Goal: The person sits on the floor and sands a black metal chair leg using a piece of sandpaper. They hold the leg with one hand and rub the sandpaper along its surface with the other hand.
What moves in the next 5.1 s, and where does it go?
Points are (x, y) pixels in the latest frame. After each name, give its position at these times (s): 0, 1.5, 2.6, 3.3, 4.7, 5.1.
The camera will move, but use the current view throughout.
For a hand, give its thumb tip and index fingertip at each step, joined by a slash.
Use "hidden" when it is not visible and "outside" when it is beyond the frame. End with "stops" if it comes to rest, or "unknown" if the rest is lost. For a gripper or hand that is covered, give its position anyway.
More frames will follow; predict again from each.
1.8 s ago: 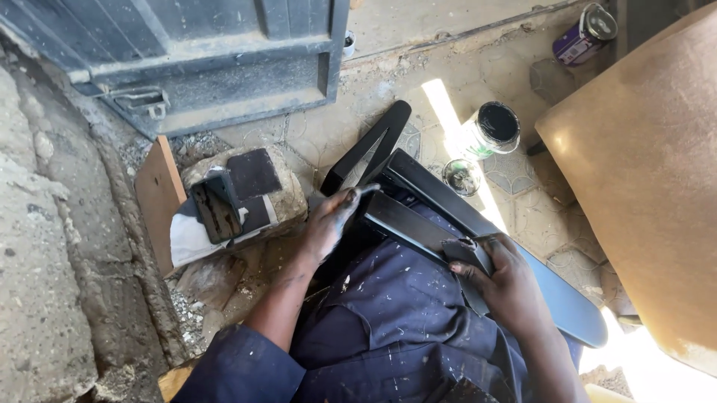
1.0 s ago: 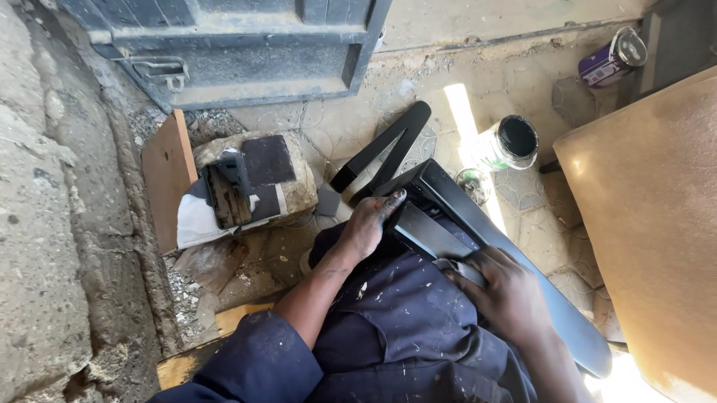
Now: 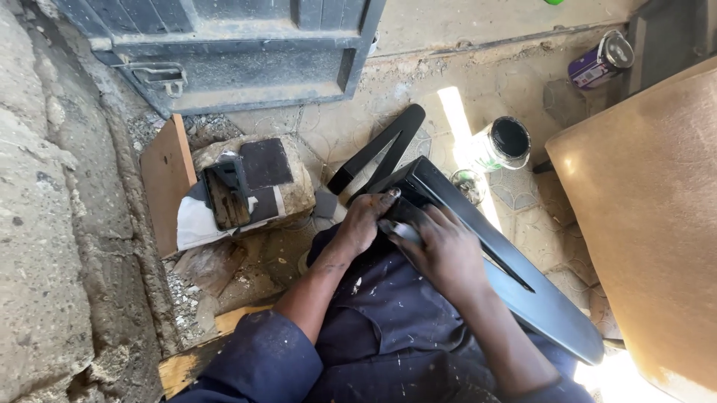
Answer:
black slotted metal chair leg: (491, 255) (491, 233) (500, 250) (508, 248) (498, 257) (508, 258)
dark gray sandpaper piece: (401, 231) (467, 259) (453, 249) (474, 261) (602, 352) (598, 348)
left hand: (393, 200)/(401, 215) (390, 198)/(383, 220) (395, 195)/(395, 217) (402, 186)/(403, 210) (502, 310)/(513, 275) (532, 292)/(509, 274)
right hand: (398, 240)/(415, 230) (447, 271)/(459, 263) (436, 259)/(449, 250) (456, 274)/(470, 261) (614, 327)/(608, 326) (597, 324)/(600, 322)

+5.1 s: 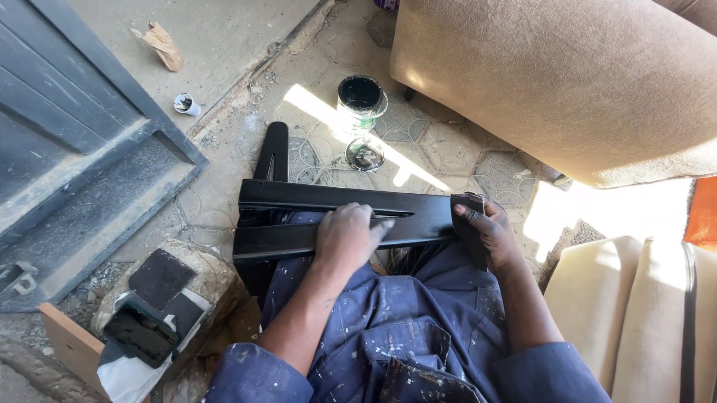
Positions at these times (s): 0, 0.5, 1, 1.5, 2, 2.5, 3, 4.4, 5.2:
dark gray sandpaper piece: (469, 227) (467, 227) (464, 227) (465, 229) (465, 230) (464, 229) (464, 228) (478, 227) (418, 227)
left hand: (389, 227)/(372, 223) (391, 233)/(377, 219) (385, 229)/(381, 213) (374, 215)/(379, 208) (379, 217)/(380, 210) (376, 220)/(373, 218) (382, 225)/(371, 210) (381, 227)/(379, 225) (367, 209)/(368, 219)
right hand: (454, 210)/(460, 205) (453, 209)/(458, 203) (447, 212)/(454, 209) (449, 212)/(456, 210) (448, 209)/(455, 207) (449, 210)/(455, 208) (447, 210)/(455, 209) (483, 203)/(487, 201) (422, 256)/(424, 251)

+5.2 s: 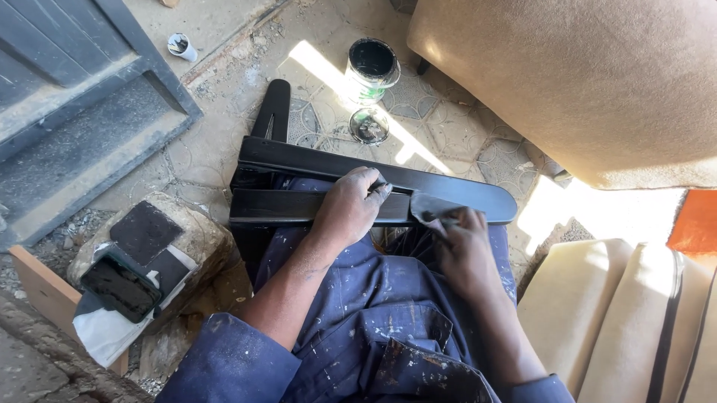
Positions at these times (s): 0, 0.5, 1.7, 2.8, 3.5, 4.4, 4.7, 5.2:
black slotted metal chair leg: (370, 193) (369, 191) (382, 189) (387, 190) (375, 189) stops
dark gray sandpaper piece: (432, 210) (442, 215) (477, 188) (435, 196) (451, 197) (370, 180) (490, 198) (408, 224)
left hand: (384, 186)/(383, 196) (389, 192)/(384, 195) (389, 199)/(392, 198) (389, 188)/(383, 195) (356, 170)/(348, 156) (331, 165)/(297, 141) (373, 207)/(350, 165) (370, 230)/(372, 194)
right hand: (433, 241)/(436, 237) (431, 243)/(438, 207) (475, 188)/(479, 180) (434, 197)/(450, 176) (448, 195)/(463, 178) (364, 182)/(378, 157) (488, 190)/(508, 180) (390, 254)/(416, 189)

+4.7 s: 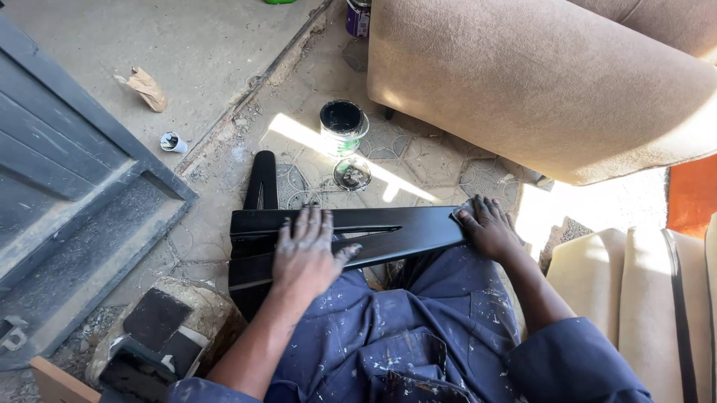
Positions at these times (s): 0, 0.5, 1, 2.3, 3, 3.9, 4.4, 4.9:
dark gray sandpaper piece: (463, 216) (388, 255) (395, 250) (408, 205) (371, 220) (386, 201) (408, 209) (367, 212)
left hand: (353, 246)/(326, 214) (356, 268)/(352, 235) (376, 258)/(377, 227) (341, 210)/(337, 219) (341, 201)/(340, 208) (338, 205)/(341, 206) (343, 210)/(345, 213) (355, 214)/(354, 213)
right hand: (457, 209)/(475, 196) (378, 287)/(390, 222) (384, 281)/(397, 226) (404, 215)/(409, 196) (383, 226)/(380, 217) (387, 189)/(390, 181) (415, 218)/(411, 211) (380, 226)/(377, 222)

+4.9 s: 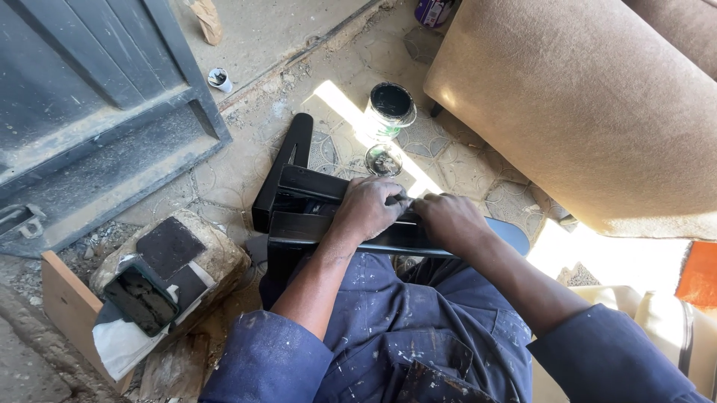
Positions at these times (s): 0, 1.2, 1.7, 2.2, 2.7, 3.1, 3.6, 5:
dark gray sandpaper piece: (414, 204) (403, 217) (399, 211) (401, 209) (399, 212) (407, 218) (411, 203) (414, 199)
left hand: (410, 203)/(407, 201) (403, 198)/(401, 189) (403, 198)/(397, 190) (406, 202)/(397, 191) (406, 200)/(395, 190) (398, 200)/(391, 202) (393, 201)/(399, 201) (410, 201)/(414, 191)
right hand: (424, 222)/(422, 217) (411, 221)/(412, 215) (413, 215)/(415, 205) (422, 213)/(428, 209) (414, 221)/(426, 219) (405, 217)/(416, 218) (415, 209)/(421, 209) (421, 199)/(428, 202)

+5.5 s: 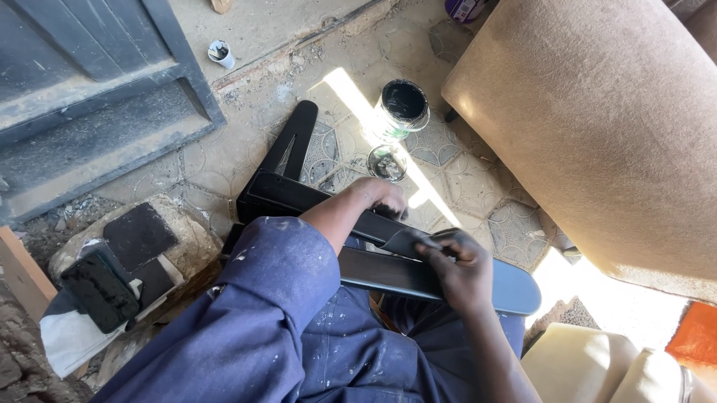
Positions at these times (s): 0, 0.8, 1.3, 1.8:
black slotted metal chair leg: (381, 249) (386, 246) (394, 254) (389, 266)
dark gray sandpaper piece: (410, 242) (459, 222) (496, 233) (511, 260)
left hand: (403, 222)/(399, 213) (405, 205)/(407, 207) (448, 268)/(440, 233) (424, 316)/(409, 271)
right hand: (422, 248)/(428, 251) (491, 230)/(502, 237) (513, 233)/(523, 239) (534, 270)/(545, 251)

